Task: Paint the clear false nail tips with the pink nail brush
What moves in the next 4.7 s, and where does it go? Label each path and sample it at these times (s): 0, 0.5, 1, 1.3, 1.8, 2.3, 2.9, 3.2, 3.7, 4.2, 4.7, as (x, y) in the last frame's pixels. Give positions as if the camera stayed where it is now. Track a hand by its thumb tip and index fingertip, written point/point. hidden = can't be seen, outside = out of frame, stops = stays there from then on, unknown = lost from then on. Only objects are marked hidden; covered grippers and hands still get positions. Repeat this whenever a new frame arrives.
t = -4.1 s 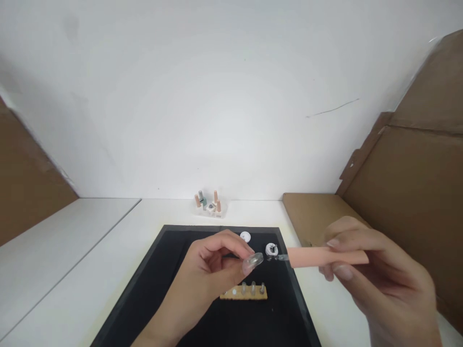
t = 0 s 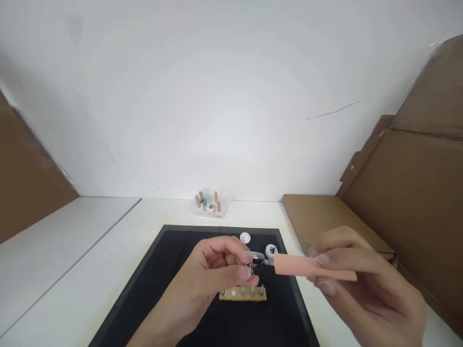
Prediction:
pink nail brush: (307, 267) (311, 263) (312, 276) (311, 276) (317, 270) (315, 273) (320, 276) (318, 278) (325, 274) (318, 281) (323, 271)
clear false nail tip on metal stand: (255, 256) (242, 262) (258, 272) (260, 274) (256, 281) (262, 283) (264, 285) (268, 284) (267, 289) (272, 285) (266, 295)
left hand: (278, 269)/(266, 267) (262, 273)/(252, 274) (260, 266)/(276, 270) (259, 265)/(279, 272) (256, 272)/(274, 282) (257, 271)/(276, 283) (254, 274)/(276, 287) (258, 274)/(282, 288) (257, 278)/(280, 291) (261, 274)/(282, 286) (256, 280)/(278, 296)
right hand: (331, 271)/(333, 269) (337, 265)/(338, 262) (345, 274)/(340, 279) (344, 276)/(338, 282) (344, 269)/(343, 271) (345, 272)/(342, 274) (351, 275)/(347, 279) (346, 275)/(343, 280) (351, 274)/(348, 276) (346, 278)/(342, 287) (351, 271)/(349, 272)

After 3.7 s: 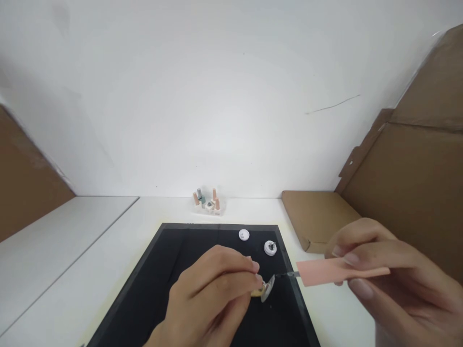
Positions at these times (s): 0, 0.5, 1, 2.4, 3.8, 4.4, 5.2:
pink nail brush: (332, 271) (325, 279) (330, 268) (330, 273) (331, 274) (328, 275) (328, 269)
left hand: (257, 276)/(282, 290) (261, 272)/(285, 284) (256, 279)/(281, 296) (257, 274)/(282, 290) (265, 285)/(280, 290) stops
right hand: (362, 269)/(359, 272) (358, 275)/(353, 285) (361, 267)/(360, 267) (363, 272)/(358, 275) (364, 272)/(362, 275) (362, 270)/(356, 275) (362, 270)/(358, 268)

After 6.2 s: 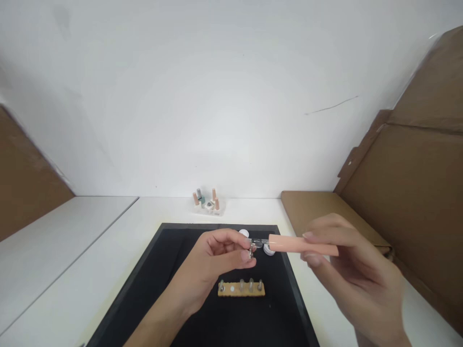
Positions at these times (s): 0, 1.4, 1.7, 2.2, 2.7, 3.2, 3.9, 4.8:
pink nail brush: (297, 245) (301, 253) (302, 250) (304, 251) (298, 258) (304, 249) (301, 250) (299, 251)
clear false nail tip on metal stand: (253, 244) (251, 253) (248, 255) (250, 254) (257, 253) (254, 257) (258, 259) (259, 259)
left hand: (275, 253)/(268, 250) (269, 253)/(265, 256) (265, 256)/(263, 256) (260, 250)/(265, 250) (266, 247)/(275, 249) (256, 249)/(271, 257) (257, 248)/(272, 257) (258, 248)/(275, 257)
right hand: (320, 249)/(320, 246) (324, 253)/(322, 250) (326, 249)/(325, 250) (327, 250)/(328, 252) (323, 257)/(322, 266) (330, 253)/(331, 257) (327, 253)/(325, 257) (325, 254)/(323, 258)

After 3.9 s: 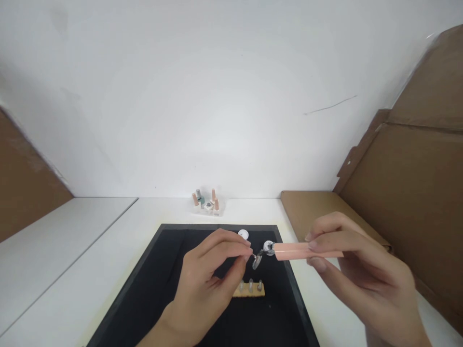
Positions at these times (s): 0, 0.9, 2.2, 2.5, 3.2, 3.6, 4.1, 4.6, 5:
clear false nail tip on metal stand: (258, 260) (259, 260) (252, 267) (251, 265) (250, 265) (251, 263) (251, 264) (248, 265) (236, 249)
left hand: (257, 250)/(272, 259) (257, 249)/(275, 258) (267, 268)/(266, 263) (266, 264)/(263, 262) (267, 266)/(262, 263) (268, 263)/(264, 261) (268, 265)/(264, 262) (266, 267)/(262, 266) (256, 258)/(249, 243)
right hand: (328, 254)/(327, 258) (326, 255)/(324, 259) (331, 258)/(332, 264) (333, 256)/(335, 259) (331, 254)/(333, 257) (329, 259)/(331, 266) (331, 258)/(334, 262) (333, 251)/(334, 253) (335, 249)/(336, 249)

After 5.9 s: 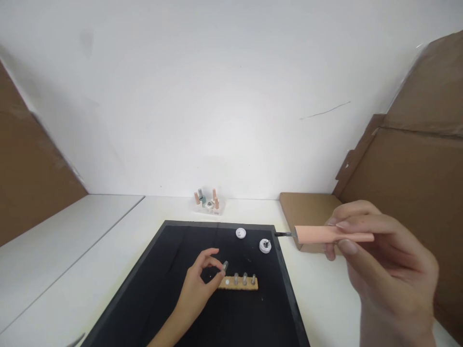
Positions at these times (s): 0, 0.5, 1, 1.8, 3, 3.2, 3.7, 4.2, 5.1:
pink nail brush: (324, 234) (327, 234) (333, 232) (343, 234) (318, 235) (275, 235) (259, 245) (266, 256) (254, 273)
clear false nail tip on metal stand: (225, 267) (231, 273) (233, 274) (236, 274) (235, 287) stops
left hand: (239, 270)/(236, 253) (243, 275)/(246, 260) (248, 275)/(250, 260) (254, 277)/(254, 259) (256, 299)/(253, 284) (266, 314)/(268, 312) (272, 324)/(276, 309) (250, 339)/(258, 317) (243, 319)/(254, 281)
right hand: (355, 238)/(356, 233) (356, 237)/(358, 232) (357, 236)/(360, 230) (364, 236)/(372, 233) (336, 227)/(335, 235) (289, 228)/(286, 232) (268, 245)/(265, 238) (270, 279)/(267, 263) (259, 303)/(259, 287)

